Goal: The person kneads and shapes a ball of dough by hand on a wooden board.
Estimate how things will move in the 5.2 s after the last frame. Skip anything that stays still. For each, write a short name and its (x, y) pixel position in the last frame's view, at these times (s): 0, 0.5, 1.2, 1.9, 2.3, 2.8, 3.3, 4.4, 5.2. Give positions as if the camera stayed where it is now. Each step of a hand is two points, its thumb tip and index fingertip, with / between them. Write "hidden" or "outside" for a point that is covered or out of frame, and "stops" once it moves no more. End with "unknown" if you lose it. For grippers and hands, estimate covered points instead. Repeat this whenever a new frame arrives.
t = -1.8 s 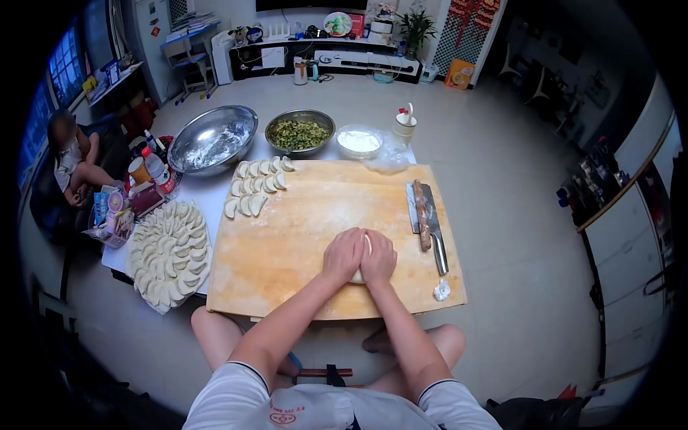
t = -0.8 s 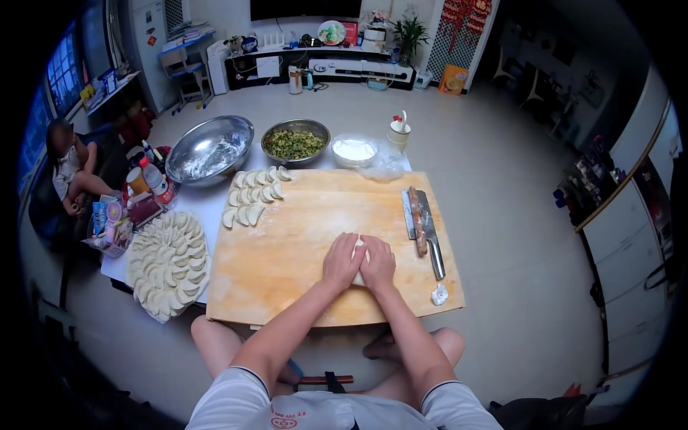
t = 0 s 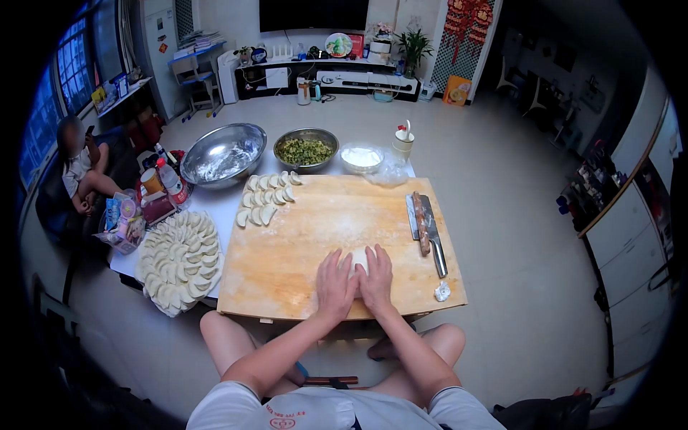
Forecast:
ball of white dough: (355, 274) (363, 255) (358, 270) (350, 272) (357, 260) (357, 269) (355, 269) (362, 265) (356, 278)
left hand: (357, 277)/(349, 261) (365, 232)/(360, 231) (368, 255)/(364, 242) (354, 279)/(338, 261) (363, 244)/(357, 235) (360, 262)/(349, 251) (355, 253)/(350, 242) (363, 243)/(356, 235) (353, 267)/(353, 254)
right hand: (358, 266)/(366, 250) (360, 231)/(364, 227) (361, 259)/(368, 246) (355, 265)/(361, 250) (360, 247)/(363, 237) (358, 255)/(357, 243) (356, 253)/(360, 242) (362, 246)/(365, 239) (356, 265)/(366, 252)

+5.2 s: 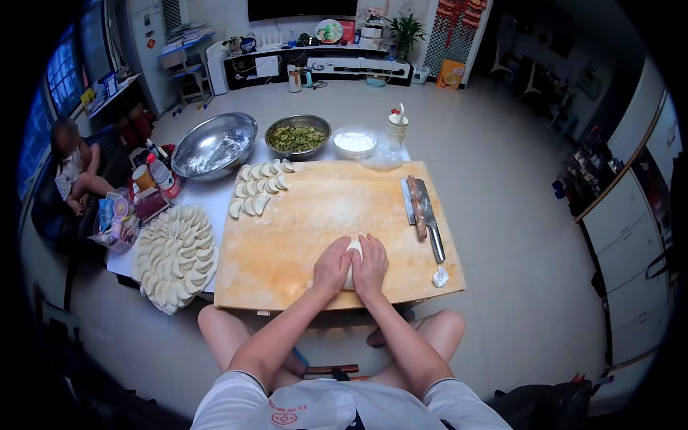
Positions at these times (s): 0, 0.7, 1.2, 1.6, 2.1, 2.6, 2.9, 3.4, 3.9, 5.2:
ball of white dough: (351, 266) (351, 268) (353, 246) (349, 253) (347, 246) (346, 254) (339, 257) (345, 240) (334, 261) (361, 236)
left hand: (349, 254)/(348, 242) (349, 272)/(339, 255) (358, 228)/(351, 221) (352, 248)/(339, 234) (352, 225)/(350, 216) (351, 247)/(339, 234) (337, 240)/(327, 225) (348, 217)/(339, 215) (335, 246)/(328, 233) (364, 212)/(357, 210)
right hand: (351, 253)/(361, 239) (342, 255)/(350, 233) (357, 231)/(361, 223) (342, 236)/(345, 228) (353, 229)/(355, 219) (339, 242)/(340, 228) (336, 248)/(345, 231) (341, 221)/(346, 215) (333, 252)/(342, 232) (359, 217)/(361, 211)

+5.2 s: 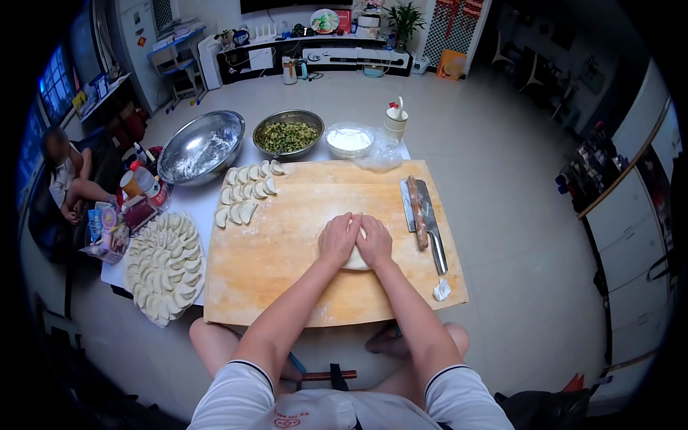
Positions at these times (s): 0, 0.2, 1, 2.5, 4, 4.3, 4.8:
ball of white dough: (356, 247) (355, 253) (344, 258) (337, 267) (341, 258) (344, 258) (341, 272)
left hand: (359, 223)/(352, 218) (354, 232)/(345, 225) (344, 233)/(337, 224) (349, 282)/(327, 259) (343, 233)/(331, 219) (345, 237)/(333, 230) (343, 252)/(335, 239)
right hand: (354, 227)/(356, 219) (351, 236)/(352, 220) (340, 231)/(344, 224) (334, 261)/(339, 244) (341, 239)/(342, 226) (341, 239)/(342, 226) (334, 259)/(342, 242)

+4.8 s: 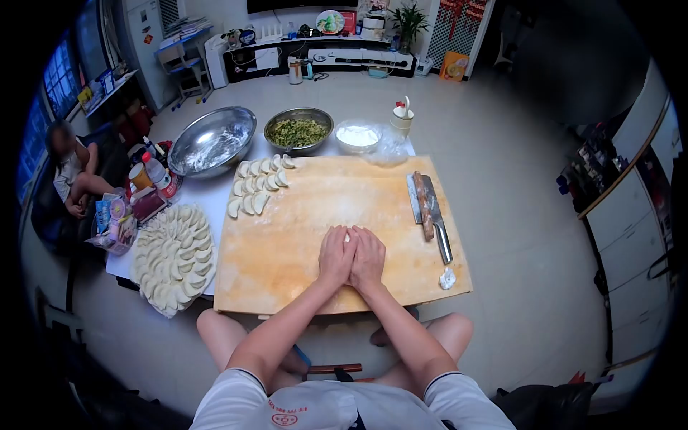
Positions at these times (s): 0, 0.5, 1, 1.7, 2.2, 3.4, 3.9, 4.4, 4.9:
ball of white dough: (351, 259) (359, 246) (352, 266) (352, 256) (359, 243) (362, 259) (365, 227) (344, 247) (359, 232)
left hand: (354, 240)/(346, 228) (362, 225)/(351, 225) (348, 253)/(340, 242) (330, 234)/(327, 223) (325, 239)/(320, 227) (340, 249)/(329, 228) (334, 244)/(318, 226) (324, 245)/(308, 227) (330, 243)/(310, 226)
right hand: (346, 246)/(353, 230) (353, 229)/(357, 214) (354, 251)/(363, 237) (352, 234)/(365, 214) (357, 226)/(360, 217) (342, 285)/(343, 256) (355, 219)/(360, 202) (323, 264)/(325, 236) (363, 232)/(364, 216)

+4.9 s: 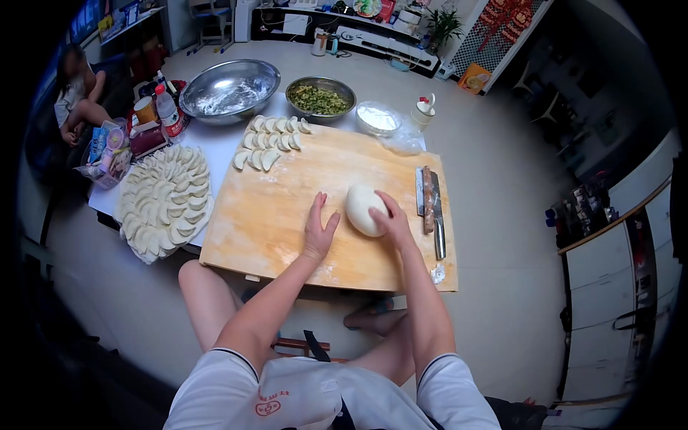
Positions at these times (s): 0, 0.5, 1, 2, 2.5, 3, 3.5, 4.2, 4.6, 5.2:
ball of white dough: (367, 210) (350, 210) (372, 213) (370, 221) (371, 209) (372, 230) (379, 210) (363, 229) (369, 209) (362, 212)
right hand: (372, 210)/(374, 195) (326, 202)/(334, 186) (382, 199)/(386, 211) (363, 241)/(384, 224) (359, 195)/(371, 186) (359, 260)/(379, 239) (370, 188)/(381, 188) (348, 231)/(358, 207) (359, 193)/(380, 188) (346, 205)/(360, 190)

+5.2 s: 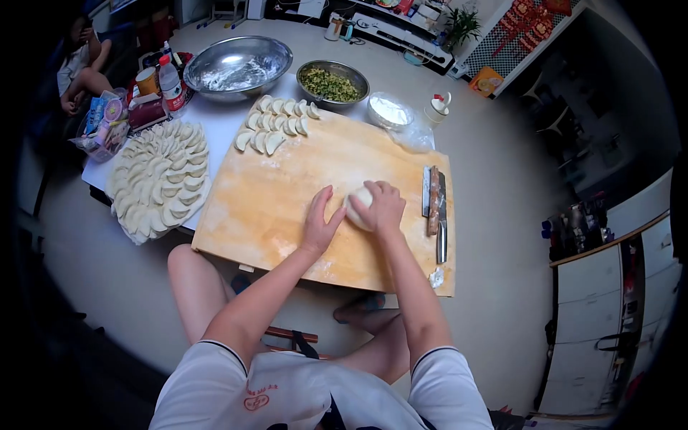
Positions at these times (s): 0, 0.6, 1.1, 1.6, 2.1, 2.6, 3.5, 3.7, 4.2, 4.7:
ball of white dough: (367, 209) (372, 223) (372, 194) (375, 222) (376, 201) (363, 223) (359, 233) (365, 214) (363, 230) (366, 204)
left hand: (343, 211)/(329, 190) (340, 208)/(329, 188) (340, 209)/(330, 188) (341, 209)/(329, 189) (343, 209)/(332, 188) (346, 213)/(342, 195) (342, 208)/(333, 188) stops
right hand: (351, 200)/(366, 186) (364, 253)/(388, 236) (359, 175)/(378, 172) (364, 237)/(391, 212) (361, 178)/(384, 177) (344, 229)/(360, 203) (346, 232)/(363, 212) (351, 196)/(361, 190) (361, 241)/(381, 231) (357, 182)/(369, 182)

